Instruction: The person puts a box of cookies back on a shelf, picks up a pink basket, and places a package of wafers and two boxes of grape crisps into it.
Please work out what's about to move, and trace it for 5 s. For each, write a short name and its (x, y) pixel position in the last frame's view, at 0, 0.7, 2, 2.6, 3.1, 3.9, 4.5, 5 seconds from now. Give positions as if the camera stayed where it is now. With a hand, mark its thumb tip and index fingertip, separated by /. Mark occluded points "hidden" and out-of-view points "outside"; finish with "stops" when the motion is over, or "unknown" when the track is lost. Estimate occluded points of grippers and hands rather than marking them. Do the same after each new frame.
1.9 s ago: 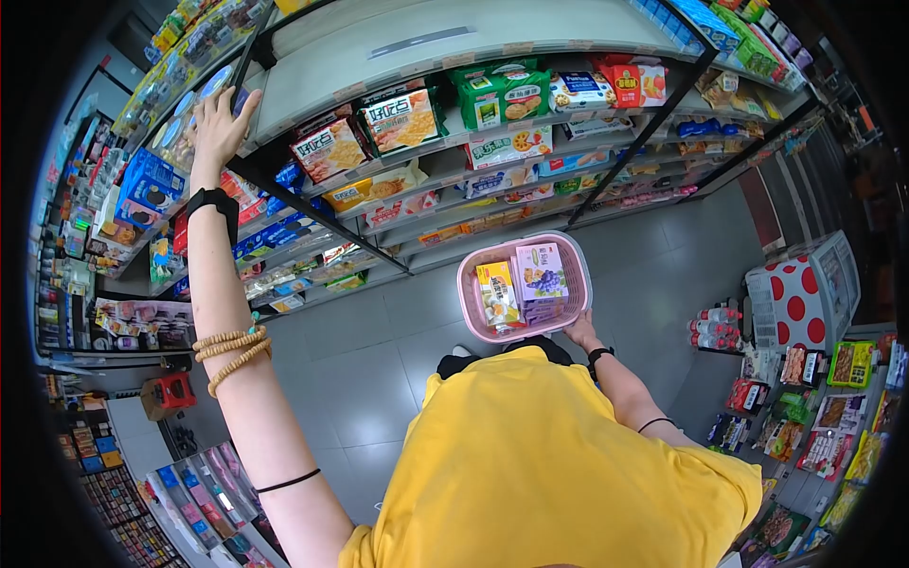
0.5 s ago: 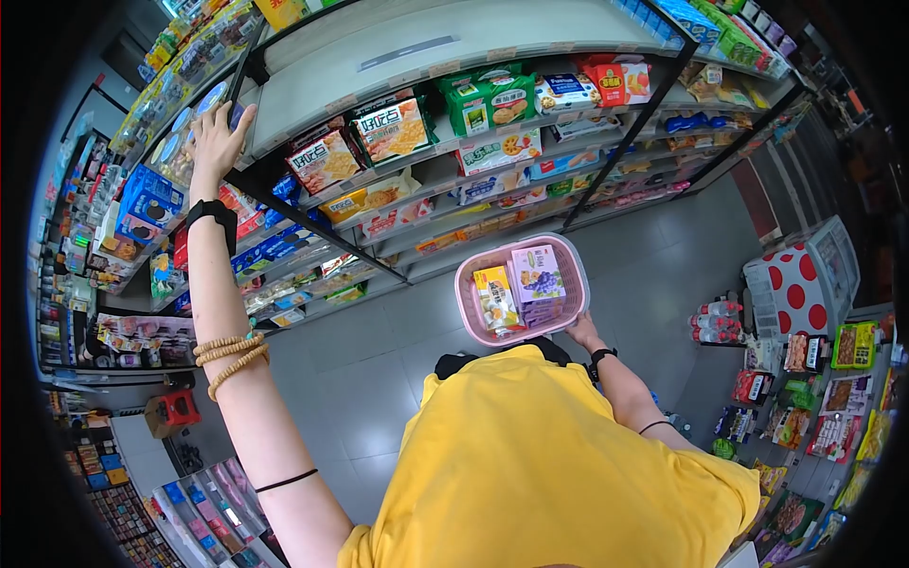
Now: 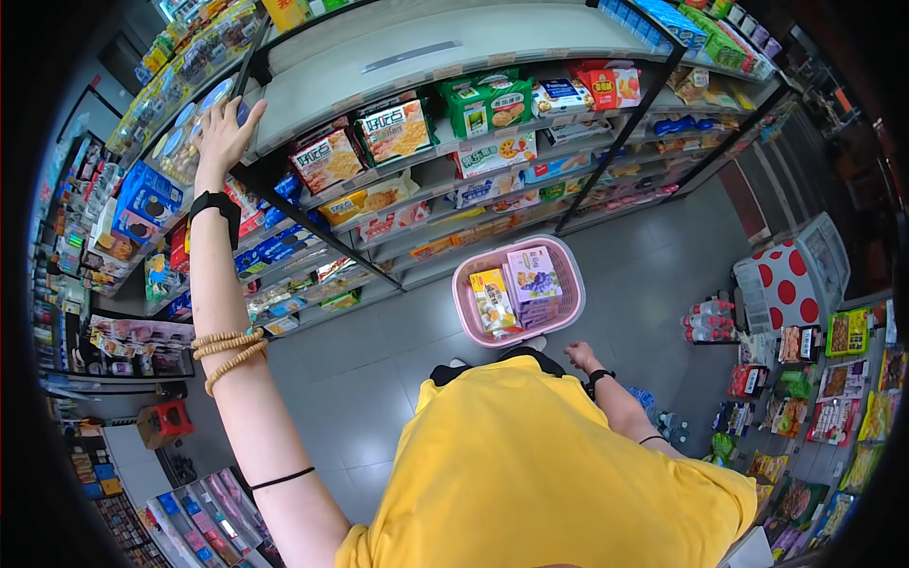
right hand: (564, 350)/(570, 344) (562, 380)/(563, 380) (559, 342)/(560, 344) (558, 353)/(560, 354) (558, 351)/(559, 352) (558, 352)/(559, 353) (558, 349)/(559, 349) (558, 344)/(559, 343)

